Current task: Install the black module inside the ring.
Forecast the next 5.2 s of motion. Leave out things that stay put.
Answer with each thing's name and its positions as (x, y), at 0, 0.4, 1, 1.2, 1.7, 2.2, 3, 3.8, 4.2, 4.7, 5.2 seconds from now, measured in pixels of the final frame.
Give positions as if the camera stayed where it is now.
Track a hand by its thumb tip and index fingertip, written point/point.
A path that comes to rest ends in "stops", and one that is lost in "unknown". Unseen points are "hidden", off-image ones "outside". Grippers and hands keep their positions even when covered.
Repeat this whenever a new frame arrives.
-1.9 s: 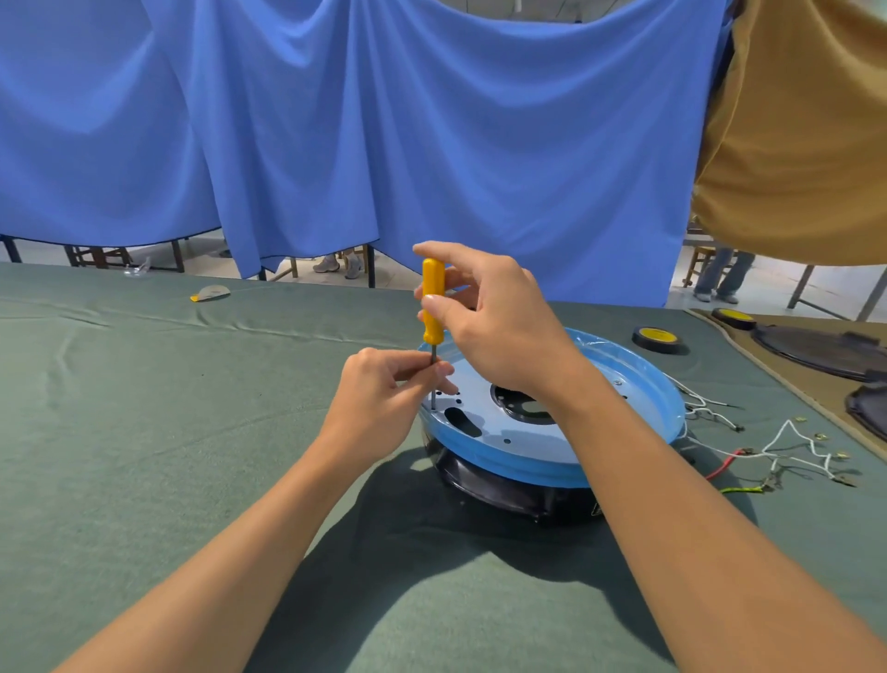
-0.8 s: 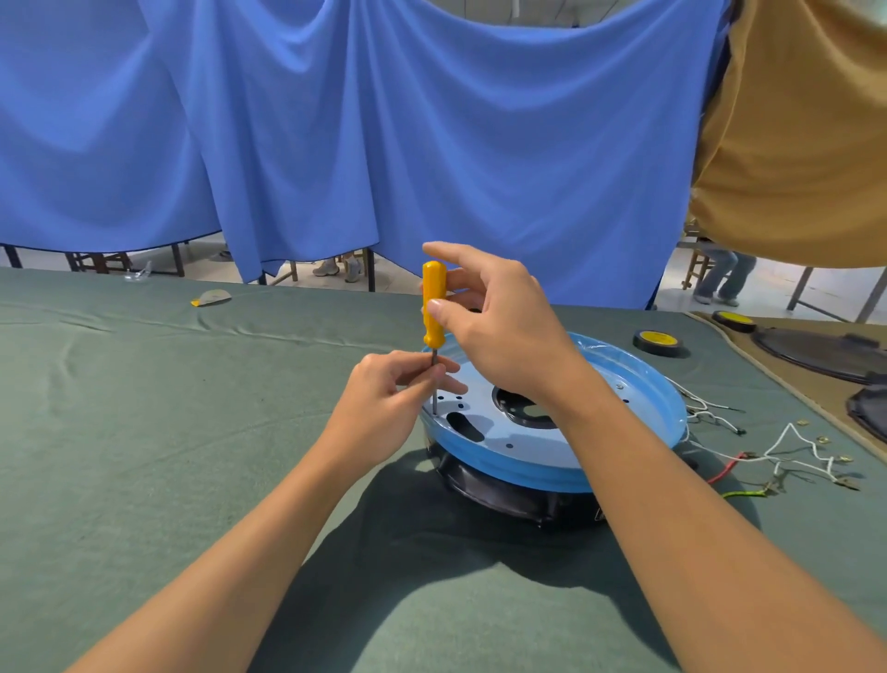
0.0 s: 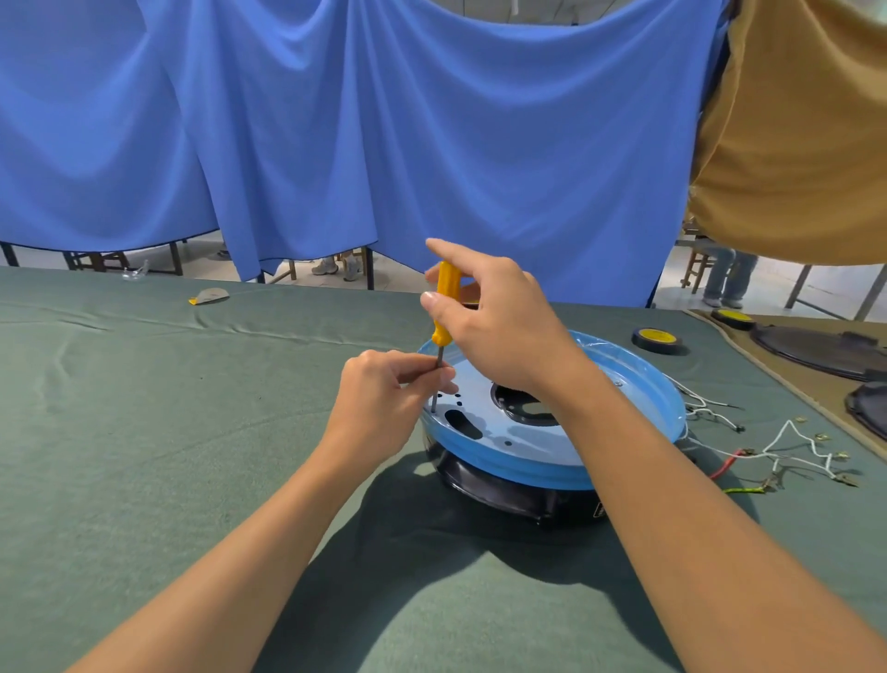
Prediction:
right hand: (425, 289)/(424, 241) (420, 283)/(427, 247) (423, 293)/(418, 246) (410, 288)/(434, 281) (407, 293)/(446, 289) (401, 302)/(448, 288) (418, 300)/(447, 311) (421, 306)/(439, 304) (412, 315)/(424, 310) (408, 314)/(444, 302) (410, 298)/(455, 306)

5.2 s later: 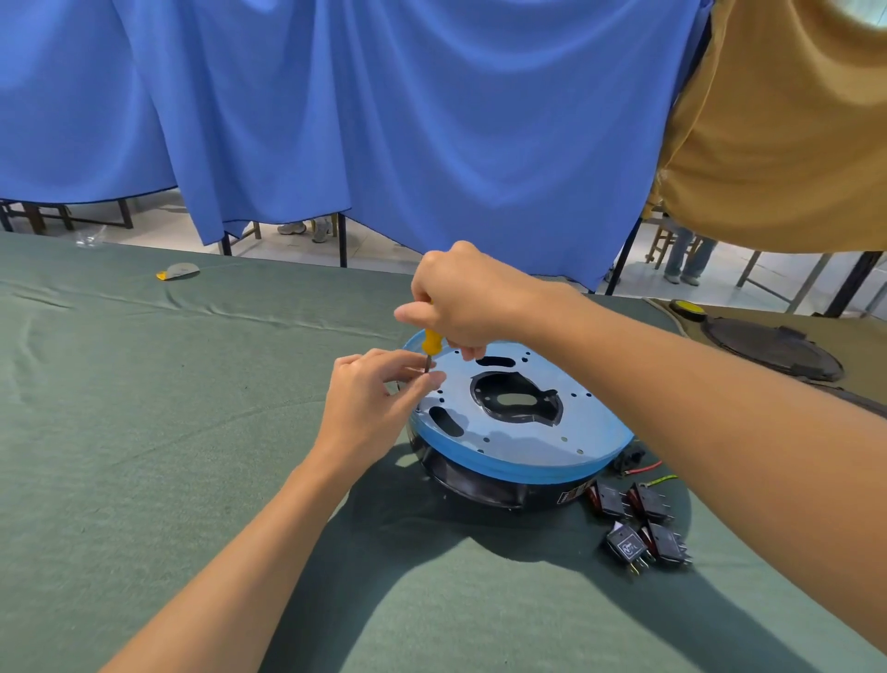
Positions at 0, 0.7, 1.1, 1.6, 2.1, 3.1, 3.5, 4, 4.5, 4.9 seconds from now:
right hand: (400, 305)/(441, 315) (413, 325)/(423, 320) (415, 333)/(424, 322) (407, 306)/(438, 311) (404, 309)/(441, 322) (401, 330)/(430, 324) (409, 306)/(446, 310) (400, 311)/(445, 316) (414, 337)/(425, 324) (405, 331)/(422, 315)

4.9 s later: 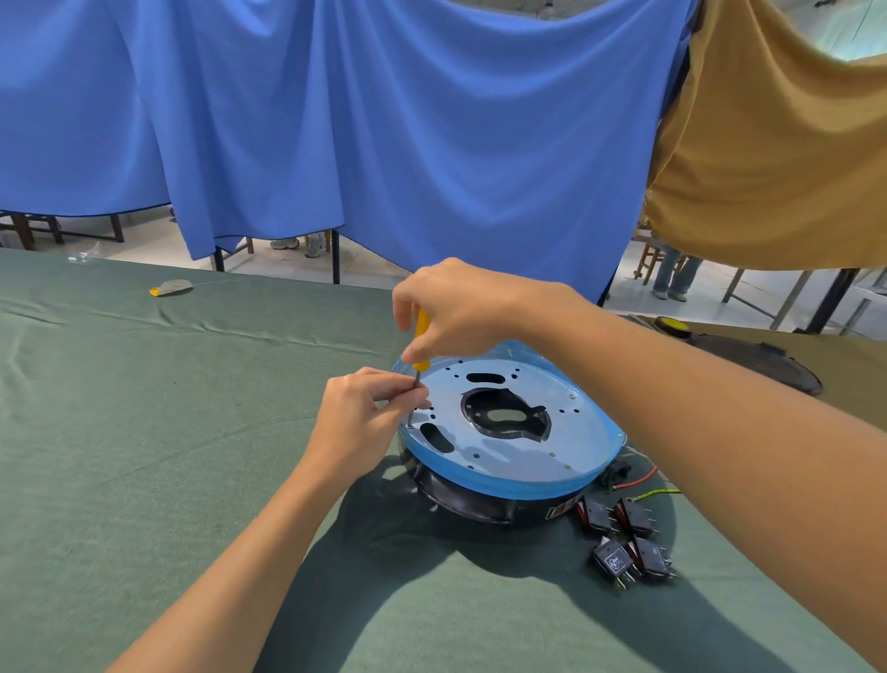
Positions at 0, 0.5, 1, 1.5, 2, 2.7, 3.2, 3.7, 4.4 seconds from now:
left hand: (419, 391)/(427, 390) (423, 395)/(428, 386) (424, 396)/(431, 383) (366, 373)/(376, 360) (381, 374)/(411, 394) stops
right hand: (397, 350)/(413, 334) (393, 337)/(417, 340) (396, 339)/(427, 345) (394, 346)/(430, 341) (406, 349)/(439, 352) (412, 354)/(442, 344) (397, 345)/(411, 335) (390, 346)/(420, 336) (419, 345)/(446, 356)

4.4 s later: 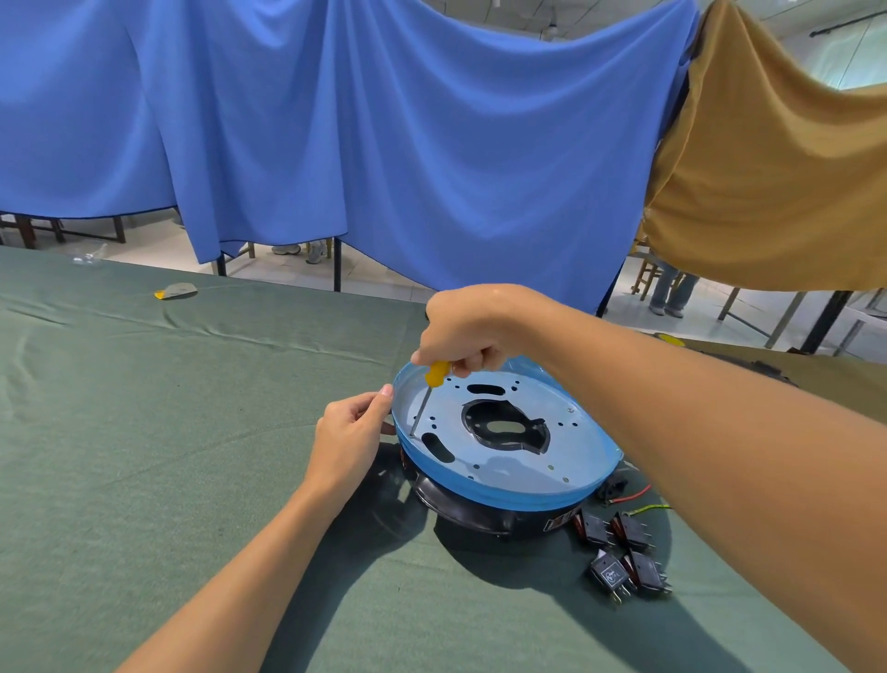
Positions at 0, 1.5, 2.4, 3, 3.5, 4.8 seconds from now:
yellow-handled screwdriver: (435, 377) (416, 384) (432, 385) (569, 401) (563, 395) (624, 401)
round blue pan with black ring housing: (507, 443) (507, 443) (507, 443) (505, 436) (471, 392) (416, 405)
left hand: (386, 385)/(411, 404) (386, 385)/(407, 418) (386, 381)/(395, 423) (413, 426)/(416, 432) (379, 383)/(400, 370) (443, 475)/(429, 408)
right hand: (423, 356)/(450, 367) (415, 379)/(430, 360) (422, 369)/(437, 377) (561, 386)/(555, 402) (551, 379)/(543, 391) (630, 384)/(606, 394)

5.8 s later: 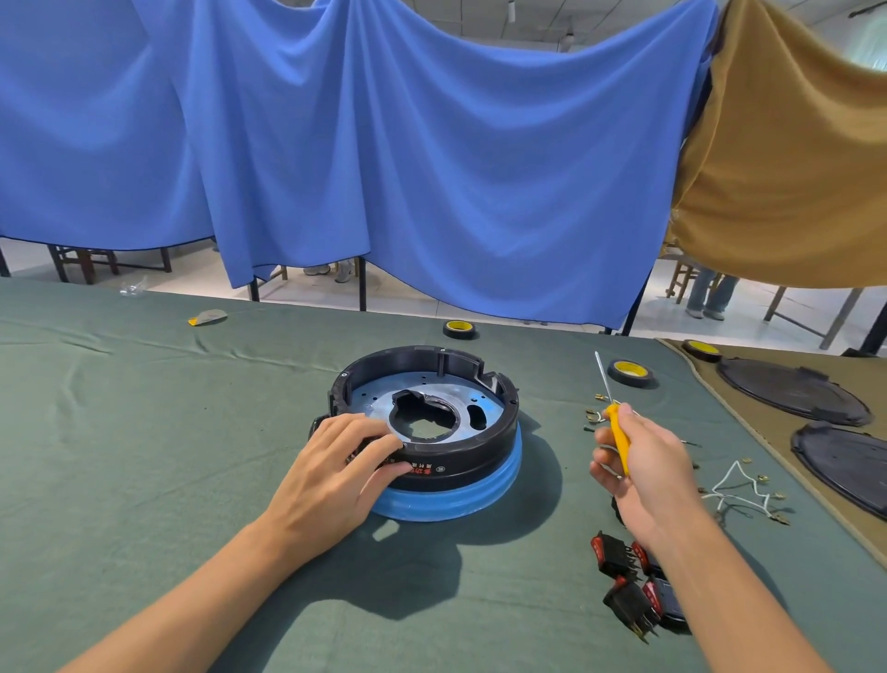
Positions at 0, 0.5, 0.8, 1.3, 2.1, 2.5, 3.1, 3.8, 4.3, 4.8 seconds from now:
yellow-handled screwdriver: (615, 419) (608, 414) (620, 415) (621, 403) (597, 428) (603, 425) (572, 377) (514, 390) (515, 405) (601, 410)
round blue pan with black ring housing: (421, 433) (421, 434) (424, 435) (435, 434) (433, 429) (432, 417) (423, 424) stops
left hand: (403, 452)/(394, 435) (399, 450)/(392, 438) (399, 447)/(392, 441) (408, 436)/(394, 450) (512, 427)/(500, 439) (490, 417)/(475, 403) (487, 415)/(470, 426) (489, 415)/(474, 423) (490, 417)/(474, 426) (487, 435)/(481, 418)
right hand: (619, 401)/(596, 408) (612, 397)/(588, 405) (624, 398)/(598, 406) (616, 387)/(611, 396) (596, 428)/(601, 432) (601, 425)/(603, 427) (538, 382)/(542, 402) (489, 395)/(491, 405) (502, 410)/(497, 420) (598, 420)/(592, 431)

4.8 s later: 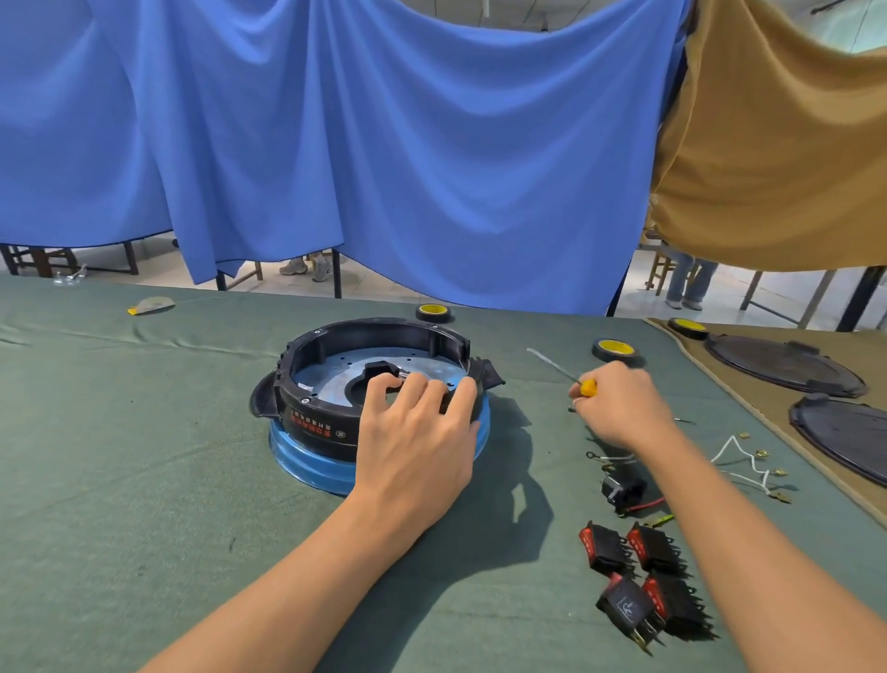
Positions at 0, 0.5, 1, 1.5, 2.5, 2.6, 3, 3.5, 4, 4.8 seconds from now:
yellow-handled screwdriver: (586, 387) (579, 395) (521, 383) (562, 331) (558, 268) (536, 257) (437, 281) (421, 299) (390, 328) (383, 345)
round blue pan with black ring housing: (377, 404) (378, 405) (376, 398) (374, 373) (423, 309) (433, 321) (431, 382) (454, 411) (461, 411) (465, 411)
long metal screw: hidden hidden hidden (516, 344) (505, 302) (488, 298) (398, 329) (386, 337) (365, 371) hidden
left hand: (458, 417)/(450, 397) (467, 463)/(448, 394) (464, 447)/(442, 395) (456, 402)/(420, 330) (345, 213)/(355, 251) (345, 229)/(361, 274) (336, 305)/(361, 340) (364, 378)/(369, 414) (355, 356)/(387, 421) (357, 364)/(384, 421)
right hand: (583, 399)/(578, 411) (576, 405)/(579, 407) (480, 395)/(468, 390) (503, 324)/(498, 319) (499, 272)/(477, 274) (478, 262)/(461, 265) (393, 298)/(382, 301) (387, 325)/(389, 325) (366, 354)/(361, 357) (357, 374)/(361, 375)

